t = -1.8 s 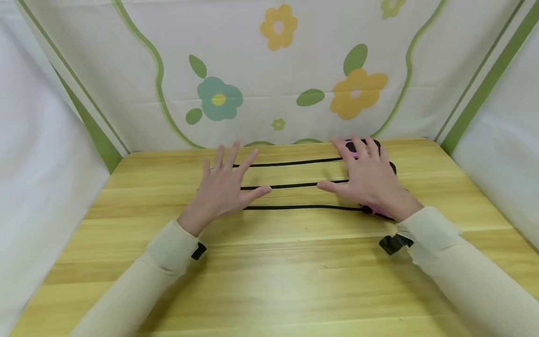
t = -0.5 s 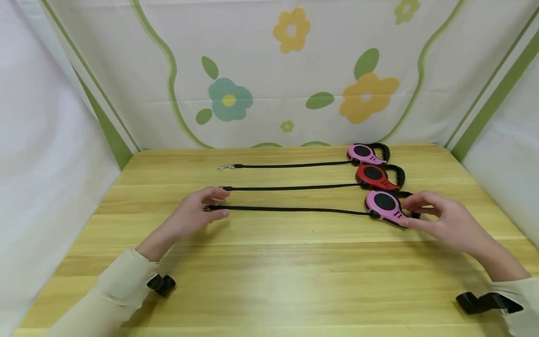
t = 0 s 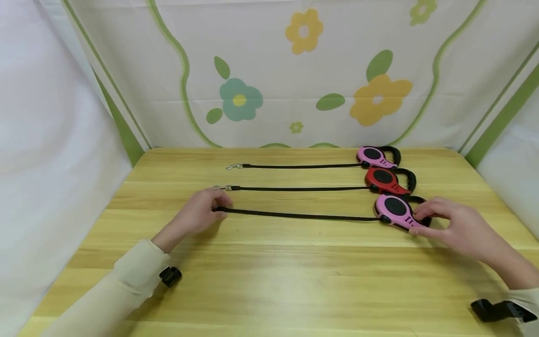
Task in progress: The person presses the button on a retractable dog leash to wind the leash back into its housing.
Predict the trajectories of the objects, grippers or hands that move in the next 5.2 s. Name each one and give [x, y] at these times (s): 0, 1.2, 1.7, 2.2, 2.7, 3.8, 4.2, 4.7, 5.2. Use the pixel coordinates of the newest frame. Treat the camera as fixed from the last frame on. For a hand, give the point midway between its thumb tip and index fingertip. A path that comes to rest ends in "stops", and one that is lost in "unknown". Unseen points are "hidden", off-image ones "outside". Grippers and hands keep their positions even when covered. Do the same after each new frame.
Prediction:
pink retractable leash: [398, 212] [403, 212] [405, 182] [401, 165] [394, 162] [385, 164] [384, 164] [382, 164] [377, 167]
left hand: [228, 212] [222, 204] [215, 181] [214, 160] [222, 164] [229, 167] [231, 167] [232, 169] [237, 170]
right hand: [415, 226] [417, 230] [423, 207] [417, 190] [406, 188] [394, 190] [393, 187] [394, 189] [387, 190]

